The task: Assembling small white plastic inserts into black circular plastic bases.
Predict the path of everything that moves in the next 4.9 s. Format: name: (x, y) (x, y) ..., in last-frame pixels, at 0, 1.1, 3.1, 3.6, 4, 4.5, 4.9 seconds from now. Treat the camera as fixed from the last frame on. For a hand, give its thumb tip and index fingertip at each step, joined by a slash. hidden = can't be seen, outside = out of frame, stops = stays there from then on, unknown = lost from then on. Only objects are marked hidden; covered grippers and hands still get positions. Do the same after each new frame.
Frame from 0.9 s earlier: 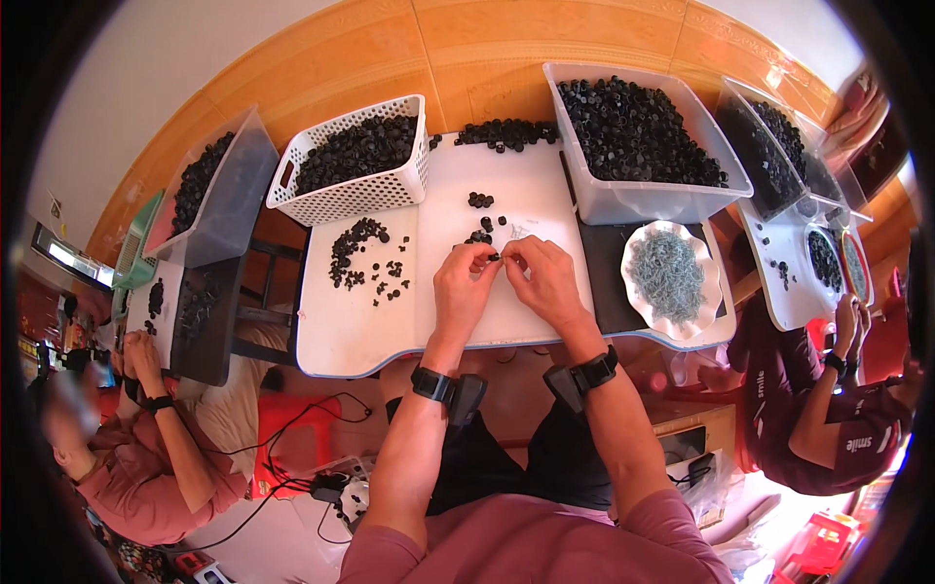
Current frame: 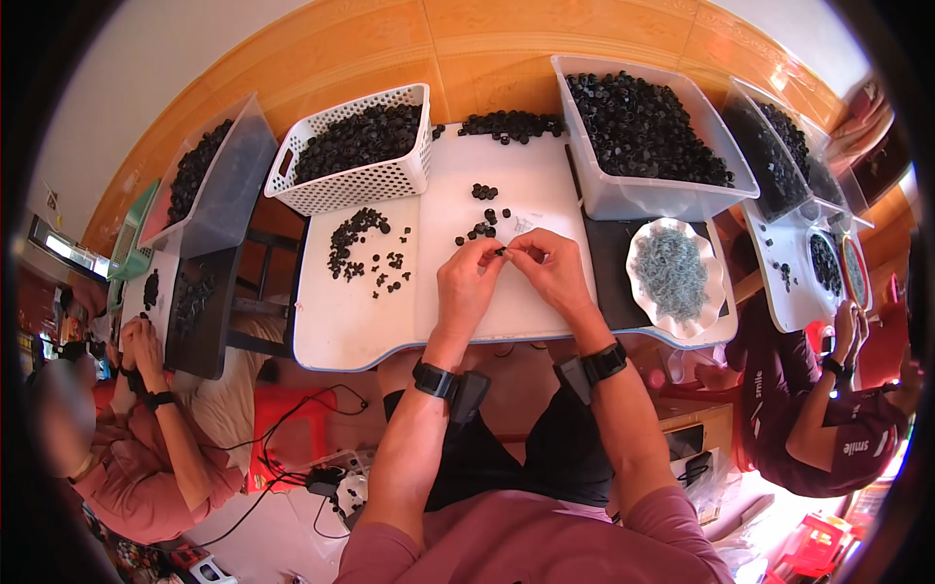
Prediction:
small white plastic insert: hidden (518, 231) (509, 245) (510, 247) (510, 248) hidden hidden
right hand: (508, 254)/(512, 248) (523, 238)/(522, 228) (515, 249)/(510, 239) stops

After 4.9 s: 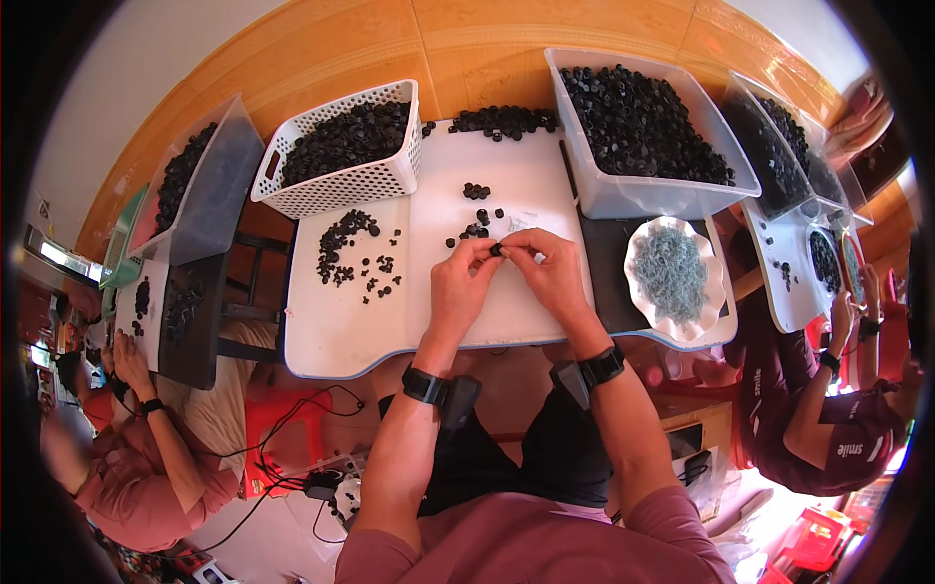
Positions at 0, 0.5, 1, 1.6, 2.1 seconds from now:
black circular plastic base: (497, 250) (488, 247) (491, 242) (478, 231) (484, 229)
left hand: (496, 259)/(490, 242) (492, 256)/(483, 237) (490, 249)/(489, 239) (484, 240)/(476, 230) (482, 234)/(479, 226)
right hand: (508, 249)/(506, 243) (503, 256)/(500, 248) (517, 242)/(516, 232) (542, 214)/(542, 207) (549, 208)/(551, 208)

